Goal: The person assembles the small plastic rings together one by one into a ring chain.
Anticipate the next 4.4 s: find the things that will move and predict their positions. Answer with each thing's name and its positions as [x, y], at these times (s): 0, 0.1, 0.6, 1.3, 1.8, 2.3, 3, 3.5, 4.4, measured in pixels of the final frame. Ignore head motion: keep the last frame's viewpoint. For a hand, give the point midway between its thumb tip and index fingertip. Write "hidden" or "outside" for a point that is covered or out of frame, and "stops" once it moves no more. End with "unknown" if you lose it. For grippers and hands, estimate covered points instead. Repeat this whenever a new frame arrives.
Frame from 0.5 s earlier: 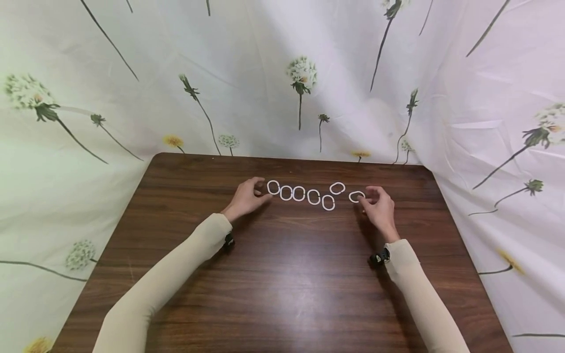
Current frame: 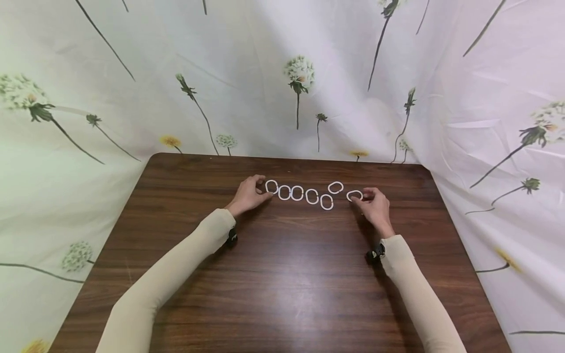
white plastic ring: [355, 196] [354, 196] [354, 196] [354, 196] [355, 197] [355, 199] [355, 200] [351, 202] [328, 204]
right hand: [347, 194] [346, 194] [343, 193] [343, 194] [343, 196] [342, 198] [345, 196] [345, 197] [322, 197]

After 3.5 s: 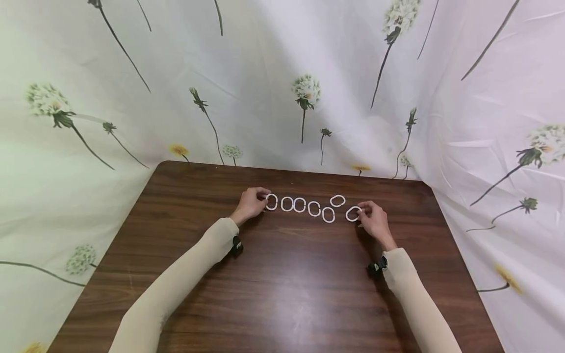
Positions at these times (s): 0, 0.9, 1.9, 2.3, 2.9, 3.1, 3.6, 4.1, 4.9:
white plastic ring: [271, 201] [274, 206] [284, 211] [290, 215] [293, 217] [294, 218] [296, 221] [294, 225] [294, 234]
white plastic ring: [353, 214] [331, 215] [312, 213] [306, 213] [302, 213] [301, 213] [300, 215] [297, 221] [297, 228]
left hand: [258, 197] [260, 202] [269, 206] [275, 210] [280, 213] [281, 214] [281, 217] [279, 222] [280, 230]
right hand: [347, 209] [325, 208] [308, 208] [303, 210] [298, 209] [298, 210] [296, 213] [293, 219] [292, 227]

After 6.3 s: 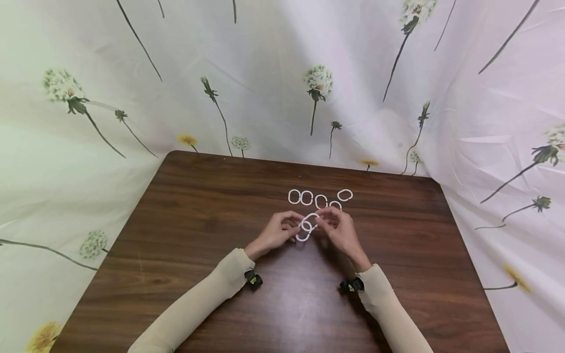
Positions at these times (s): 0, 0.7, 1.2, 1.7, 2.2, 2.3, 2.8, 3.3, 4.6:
white plastic ring: [304, 231] [298, 240] stops
white plastic ring: [310, 223] [309, 230] [309, 230] [309, 230] [307, 230] stops
right hand: [304, 216] [299, 222] [300, 223] [300, 221] [300, 220] [302, 219] [316, 213] [324, 209] [322, 207]

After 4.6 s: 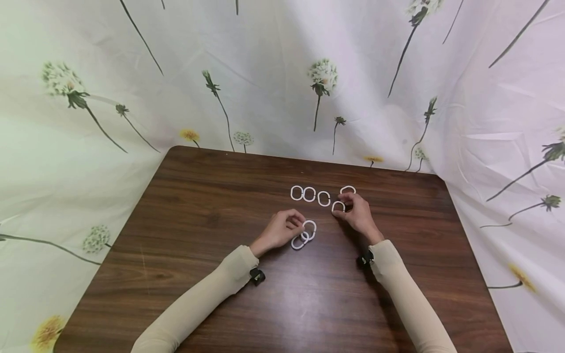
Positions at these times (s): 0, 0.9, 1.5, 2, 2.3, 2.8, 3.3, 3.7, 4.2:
white plastic ring: [338, 208] [336, 221] [329, 224] [326, 222] [321, 222] [316, 225] stops
right hand: [324, 204] [321, 217] [323, 218] [320, 218] [316, 218] [309, 221] [306, 222] stops

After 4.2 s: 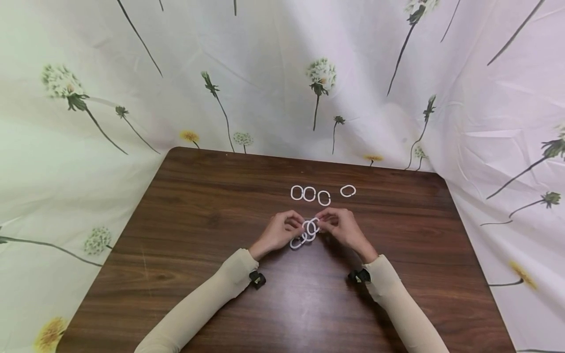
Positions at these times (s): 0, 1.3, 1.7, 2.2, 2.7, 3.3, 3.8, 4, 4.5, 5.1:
right hand: [305, 222] [307, 219] [310, 218] [307, 220] [308, 221] [309, 220] [306, 221] [309, 215] [320, 199] [336, 190]

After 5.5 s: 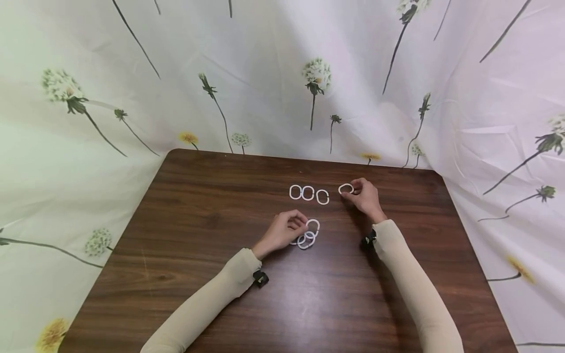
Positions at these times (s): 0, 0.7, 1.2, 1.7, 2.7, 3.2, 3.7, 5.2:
white plastic ring: [346, 189] [344, 190] [343, 193] [339, 201] [330, 209] [322, 213] [315, 216] [308, 220]
right hand: [336, 188] [334, 189] [331, 191] [332, 197] [324, 205] [316, 208] [310, 212] [300, 216]

